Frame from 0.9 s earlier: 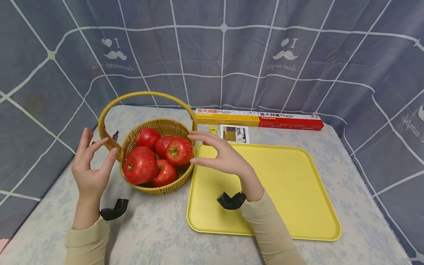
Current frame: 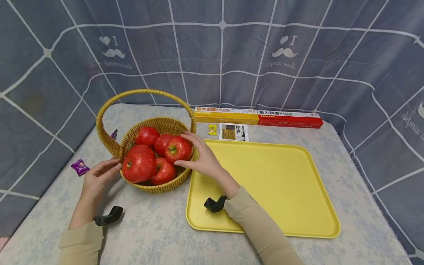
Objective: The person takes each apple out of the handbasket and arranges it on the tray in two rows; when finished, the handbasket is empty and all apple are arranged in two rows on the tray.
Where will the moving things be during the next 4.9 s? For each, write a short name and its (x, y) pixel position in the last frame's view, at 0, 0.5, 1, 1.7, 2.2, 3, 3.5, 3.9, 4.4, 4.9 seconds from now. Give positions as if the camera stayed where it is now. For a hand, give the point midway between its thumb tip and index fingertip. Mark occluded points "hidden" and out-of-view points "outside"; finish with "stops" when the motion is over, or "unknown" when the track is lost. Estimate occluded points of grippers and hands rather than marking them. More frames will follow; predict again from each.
red apple: (178, 149) (178, 151) (185, 145) (217, 139) (213, 146) stops
right hand: (175, 149) (172, 150) (180, 144) (213, 137) (209, 144) (207, 140) (189, 145) (162, 162) (145, 161) (136, 166)

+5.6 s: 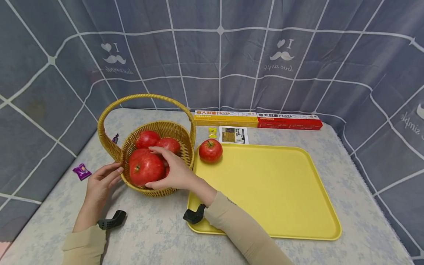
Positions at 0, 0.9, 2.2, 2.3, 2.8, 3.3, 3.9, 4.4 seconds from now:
red apple: (146, 170) (234, 131) (251, 149) stops
right hand: (145, 166) (232, 129) (248, 145) (250, 142) (225, 122) (166, 154) (154, 173) (153, 175)

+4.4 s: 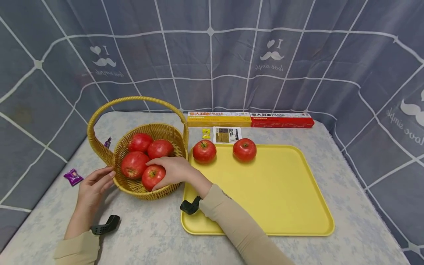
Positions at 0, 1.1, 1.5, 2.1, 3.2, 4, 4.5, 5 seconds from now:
red apple: (154, 177) (198, 138) (256, 123) (280, 134) (292, 148) stops
right hand: (147, 178) (193, 137) (252, 118) (279, 128) (292, 141) (260, 113) (183, 137) (161, 153)

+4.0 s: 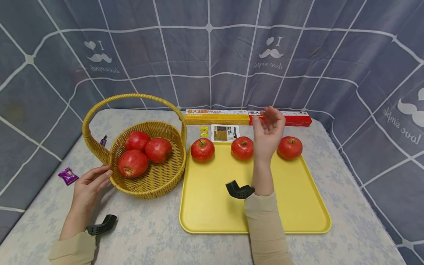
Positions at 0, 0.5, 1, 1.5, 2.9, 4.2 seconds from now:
red apple: (158, 150) (158, 150) (158, 150) (157, 150) (161, 163) (201, 199)
right hand: (260, 112) (182, 136) (158, 152) (151, 146) (154, 161) (192, 203)

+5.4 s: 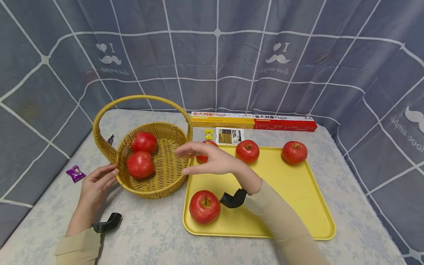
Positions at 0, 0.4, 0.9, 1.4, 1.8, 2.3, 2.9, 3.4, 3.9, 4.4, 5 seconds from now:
red apple: (140, 165) (140, 165) (140, 165) (140, 166) (140, 173) (139, 172) (183, 160) (248, 179) (256, 200) (254, 203) (261, 196)
right hand: (178, 163) (142, 144) (134, 149) (132, 158) (136, 167) (131, 169) (178, 157) (241, 178) (248, 200) (246, 205) (246, 181)

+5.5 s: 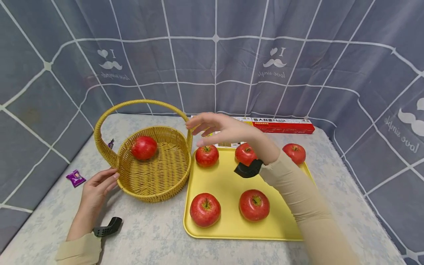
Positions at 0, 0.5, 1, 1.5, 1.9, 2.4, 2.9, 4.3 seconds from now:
red apple: (144, 148) (144, 148) (143, 148) (139, 151) (135, 161) (137, 177) (144, 179) hidden
right hand: (190, 136) (143, 149) (142, 146) (140, 147) (137, 157) (132, 174) (137, 178) unknown

